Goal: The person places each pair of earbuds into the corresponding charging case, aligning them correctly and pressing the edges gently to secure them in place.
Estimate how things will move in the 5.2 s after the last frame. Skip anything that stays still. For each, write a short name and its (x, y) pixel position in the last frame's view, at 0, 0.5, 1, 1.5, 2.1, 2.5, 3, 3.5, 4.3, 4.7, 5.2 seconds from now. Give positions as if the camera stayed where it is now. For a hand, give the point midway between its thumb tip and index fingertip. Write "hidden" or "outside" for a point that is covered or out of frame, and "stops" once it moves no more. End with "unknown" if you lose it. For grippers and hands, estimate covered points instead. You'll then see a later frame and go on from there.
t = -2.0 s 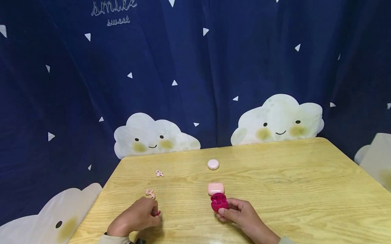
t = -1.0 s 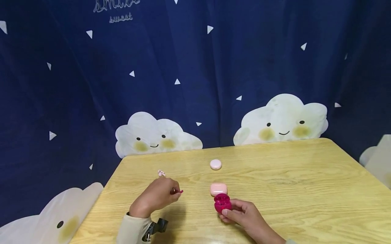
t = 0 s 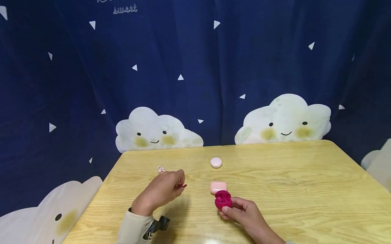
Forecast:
magenta earbud: (183, 186) (186, 182) (204, 180) (209, 184) (211, 187) (212, 188) (213, 189) (215, 189) hidden hidden hidden
left hand: (185, 185) (189, 183) (208, 182) (213, 187) (214, 191) (216, 193) (217, 196) (218, 192) (219, 191) (220, 192) (222, 193)

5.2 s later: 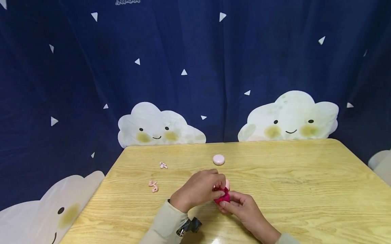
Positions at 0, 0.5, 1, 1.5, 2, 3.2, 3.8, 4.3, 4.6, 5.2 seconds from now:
left hand: (225, 191) (226, 192) (226, 193) (225, 193) (225, 192) (224, 192) (221, 191) (223, 191) (226, 188) (214, 185)

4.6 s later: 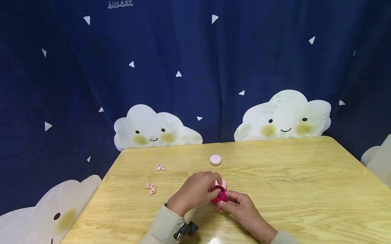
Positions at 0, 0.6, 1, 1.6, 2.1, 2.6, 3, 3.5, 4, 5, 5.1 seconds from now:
left hand: (222, 188) (211, 186) (210, 186) (213, 189) (216, 193) (218, 197) (217, 197) (216, 196) (215, 194) (214, 190) (213, 190)
right hand: (220, 200) (220, 200) (221, 199) (221, 198) (220, 198) (221, 198) (220, 198) (224, 191) stops

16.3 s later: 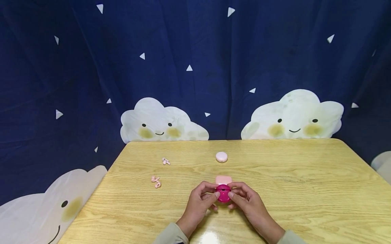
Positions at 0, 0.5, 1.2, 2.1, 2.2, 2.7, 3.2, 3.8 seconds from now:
magenta earbud charging case: (224, 194) (223, 193) (223, 193) (223, 194) (223, 194) (223, 195) (224, 199) (225, 207)
left hand: (221, 190) (220, 190) (221, 190) (221, 191) (221, 190) (221, 191) (222, 195) (223, 201)
right hand: (230, 189) (230, 189) (230, 189) (230, 190) (230, 190) (230, 191) (229, 195) (229, 201)

